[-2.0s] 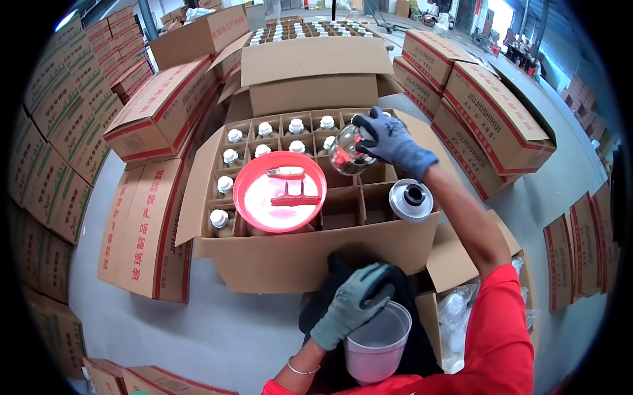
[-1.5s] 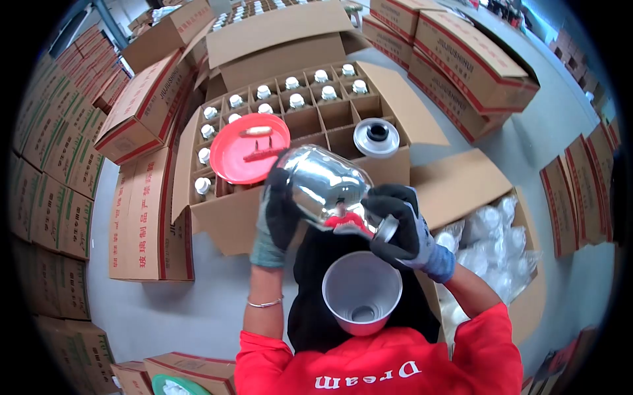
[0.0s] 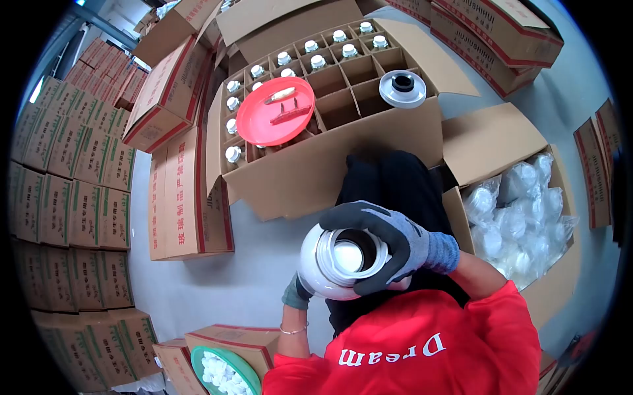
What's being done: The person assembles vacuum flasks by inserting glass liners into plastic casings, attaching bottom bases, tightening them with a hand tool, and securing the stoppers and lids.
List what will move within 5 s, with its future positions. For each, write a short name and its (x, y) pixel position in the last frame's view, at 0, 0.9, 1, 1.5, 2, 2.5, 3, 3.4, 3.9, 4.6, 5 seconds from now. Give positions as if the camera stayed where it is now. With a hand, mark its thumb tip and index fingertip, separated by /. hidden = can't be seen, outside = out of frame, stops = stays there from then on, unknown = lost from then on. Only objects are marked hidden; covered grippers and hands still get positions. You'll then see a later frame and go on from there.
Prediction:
white plastic flask casing: (331, 263) (320, 249) (320, 254) (333, 266) (331, 262) (332, 239) (385, 239) (387, 236) (401, 253) (395, 262) (415, 272)
silver glass liner: (348, 257) (363, 239) (371, 253) (393, 270) hidden hidden hidden (387, 229) hidden hidden hidden
round white flask base with black screw: (403, 89) (403, 89) (403, 89) (403, 89) (403, 89) (403, 89) (400, 90) (364, 118) (388, 222) (383, 232) (452, 268)
white flask cup lid: (398, 283) (398, 283) (394, 270) (423, 251) (386, 259) (408, 248) (396, 279) hidden hidden hidden hidden
left hand: (339, 277)/(328, 244) (319, 269)/(305, 244) (310, 268)/(304, 246) (323, 272)/(318, 255) (330, 270)/(322, 253) (293, 244)/(290, 223) (393, 221)/(399, 205) (381, 133)/(372, 108) (385, 261)/(401, 223) (392, 288)/(402, 227) (384, 231)/(382, 216)
right hand: (361, 292)/(332, 224) (365, 272)/(367, 206) (387, 288)/(389, 235) (432, 284)/(416, 257) (402, 283)/(396, 246) (408, 277)/(412, 223) (404, 96)/(389, 84) (379, 128)/(371, 96) (407, 184)/(396, 174) (376, 220)/(361, 217) (452, 274)/(464, 241)

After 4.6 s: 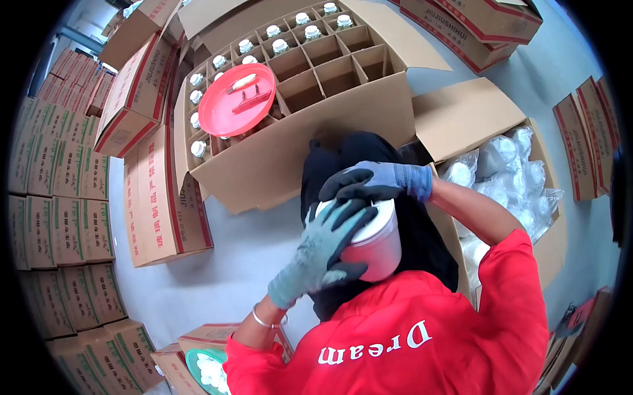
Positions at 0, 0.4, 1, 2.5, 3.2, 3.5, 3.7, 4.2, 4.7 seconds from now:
white plastic flask casing: (368, 247) (392, 256) (396, 269) (294, 208) (293, 209) (295, 203) (277, 196) (302, 210) (367, 250)
round white flask base with black screw: (354, 215) (433, 245) hidden (277, 170) (269, 174) (291, 168) (272, 157) hidden hidden
white flask cup lid: hidden hidden hidden hidden hidden hidden hidden (279, 128) (362, 180)
red two-pronged hand tool: (251, 102) (251, 102) (251, 102) (251, 102) (276, 155) (285, 152) (266, 135) (251, 100) (255, 102)
left hand: (367, 275)/(372, 210) (355, 214)/(352, 198) (373, 244)/(380, 233) (252, 215)/(254, 203) (247, 200)/(260, 194) (253, 205)/(254, 196) (227, 212)/(229, 197) (293, 172)/(273, 146) (371, 228)/(361, 207)
right hand: (344, 204)/(329, 201) (432, 255)/(443, 220) (434, 242)/(425, 213) (258, 120)/(247, 104) (283, 159)/(241, 163) (288, 162)/(264, 147) (259, 154)/(251, 135) (253, 108)/(248, 95) (500, 165)/(520, 158)

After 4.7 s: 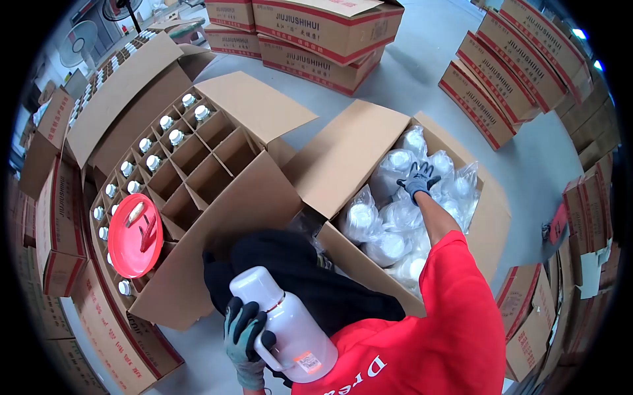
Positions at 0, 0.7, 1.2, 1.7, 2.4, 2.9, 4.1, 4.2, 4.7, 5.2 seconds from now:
white plastic flask casing: (295, 338) (305, 334) (305, 334) (305, 334) (318, 346) (388, 260) (415, 192) stops
white flask cup lid: (256, 288) (263, 301) (263, 301) (263, 301) (271, 335) (375, 191) hidden hidden hidden hidden
clear plastic bag: (398, 168) (249, 154) (180, 225) (236, 303) (294, 343) (390, 245) (415, 192) stops
left hand: (278, 332)/(263, 317) (260, 272)/(214, 217) (178, 237)/(175, 224) (241, 338)/(233, 323) (353, 390)/(355, 363) (366, 359)/(376, 333) (261, 262)/(258, 249) (259, 264)/(255, 252) (265, 263)/(264, 251) (258, 266)/(255, 256)
right hand: (399, 181)/(417, 163) (260, 79)/(246, 87) (195, 233)/(173, 198) (288, 265)/(276, 250) (342, 337)/(320, 309) (424, 232)/(420, 213) (408, 169)/(411, 165) (405, 175)/(408, 166) (412, 176)/(412, 168) (412, 171)/(409, 165)

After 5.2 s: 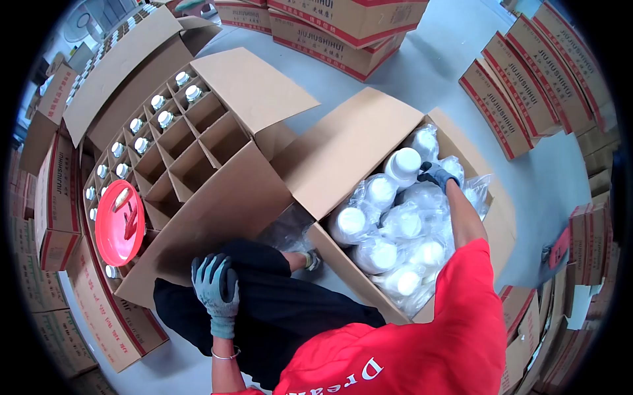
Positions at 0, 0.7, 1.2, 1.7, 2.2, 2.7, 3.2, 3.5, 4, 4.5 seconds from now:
white plastic flask casing: (401, 171) (196, 258) (241, 343) (248, 359) (247, 342) (242, 341) (242, 333) (242, 333) (227, 320) (219, 308)
round white flask base with black screw: hidden hidden (232, 309) (247, 330) (234, 297) (227, 296) (193, 283) (184, 232) (174, 168) (174, 168)
white flask cup lid: (407, 161) (253, 299) (261, 376) (263, 377) (266, 379) (263, 378) (265, 371) stops
left hand: (231, 272)/(229, 261) (141, 270)/(159, 246) (190, 341)/(196, 323) (197, 348)/(190, 327) (201, 337)/(198, 318) (193, 336)/(185, 315) (177, 334)/(167, 295) (179, 295)/(162, 268) (211, 292)/(202, 255) (209, 282)/(201, 247)
right hand: (417, 175)/(416, 167) (269, 310)/(245, 280) (236, 338)/(221, 327) (250, 352)/(230, 336) (238, 323)/(226, 311) (241, 316)/(223, 289) (195, 333)/(160, 289) (168, 260)/(155, 232) (160, 145)/(161, 128) (185, 98)/(182, 78)

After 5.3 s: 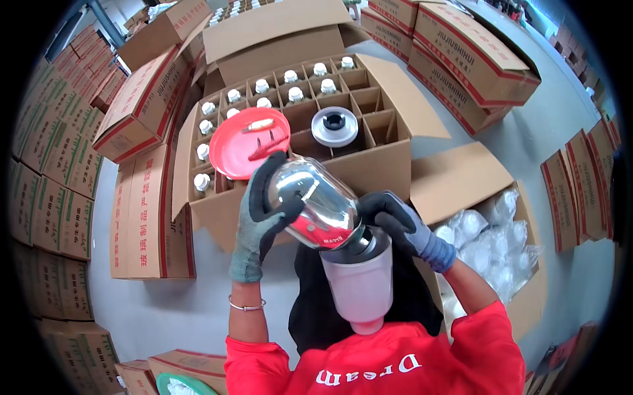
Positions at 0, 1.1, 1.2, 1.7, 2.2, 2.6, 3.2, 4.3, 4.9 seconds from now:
white plastic flask casing: (359, 278) (307, 298) (302, 298) (293, 289) (291, 289) (293, 286) (306, 284) (356, 277) (375, 298)
round white flask base with black screw: (334, 126) (334, 126) (334, 126) (334, 126) (334, 126) (334, 126) (334, 126) (338, 173) (359, 277)
silver glass liner: (316, 202) (332, 289) (318, 288) (315, 282) (318, 284) hidden hidden (358, 277) (358, 277)
white flask cup lid: (367, 325) (367, 325) (367, 325) (367, 325) (360, 312) (354, 289) (376, 288) hidden hidden
left hand: (304, 206)/(282, 161) (292, 303)/(282, 280) (292, 300)/(282, 277) (293, 308)/(281, 288) (295, 307)/(286, 288) (293, 301)/(288, 285) (275, 294)/(270, 276) (351, 202)/(334, 165) (359, 315)/(377, 271)
right hand: (375, 220)/(369, 201) (353, 325)/(335, 270) (347, 326)/(321, 272) (317, 311)/(307, 255) (366, 325)/(354, 295) (363, 317)/(381, 283) (380, 307)/(375, 268) (338, 167)/(327, 164) (368, 248)/(354, 241)

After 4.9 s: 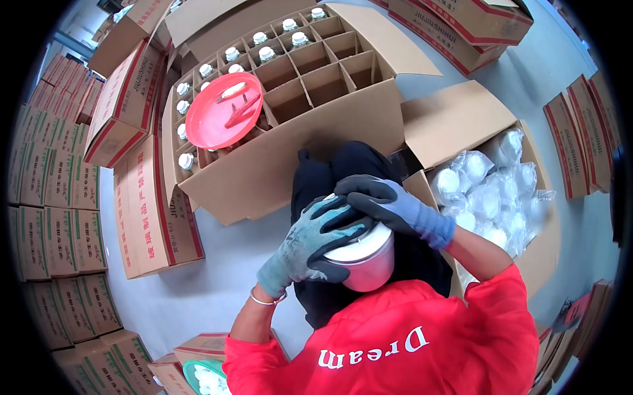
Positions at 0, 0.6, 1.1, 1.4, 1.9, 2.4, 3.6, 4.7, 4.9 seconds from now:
white plastic flask casing: (364, 257) (350, 260) (350, 260) (350, 260) (350, 260) (354, 261) (385, 280) (290, 200) (258, 198)
round white flask base with black screw: (353, 232) (328, 185) (311, 166) (348, 192) (284, 168) (336, 217) (420, 255) (361, 162) (324, 144)
white flask cup lid: hidden hidden hidden hidden hidden hidden (340, 312) (238, 276) (214, 265)
left hand: (352, 277)/(366, 224) (320, 223)/(312, 177) (313, 210)/(304, 174) (343, 253)/(346, 213) (277, 208)/(279, 166) (343, 261)/(340, 211) (354, 260)/(359, 251) (257, 211)/(263, 189) (244, 205)/(244, 186)
right hand: (351, 198)/(338, 192) (336, 169)/(322, 130) (314, 184)/(304, 150) (334, 165)/(309, 170) (299, 200)/(292, 140) (358, 168)/(351, 160) (421, 262)/(406, 234) (318, 150)/(300, 124) (297, 160)/(271, 117)

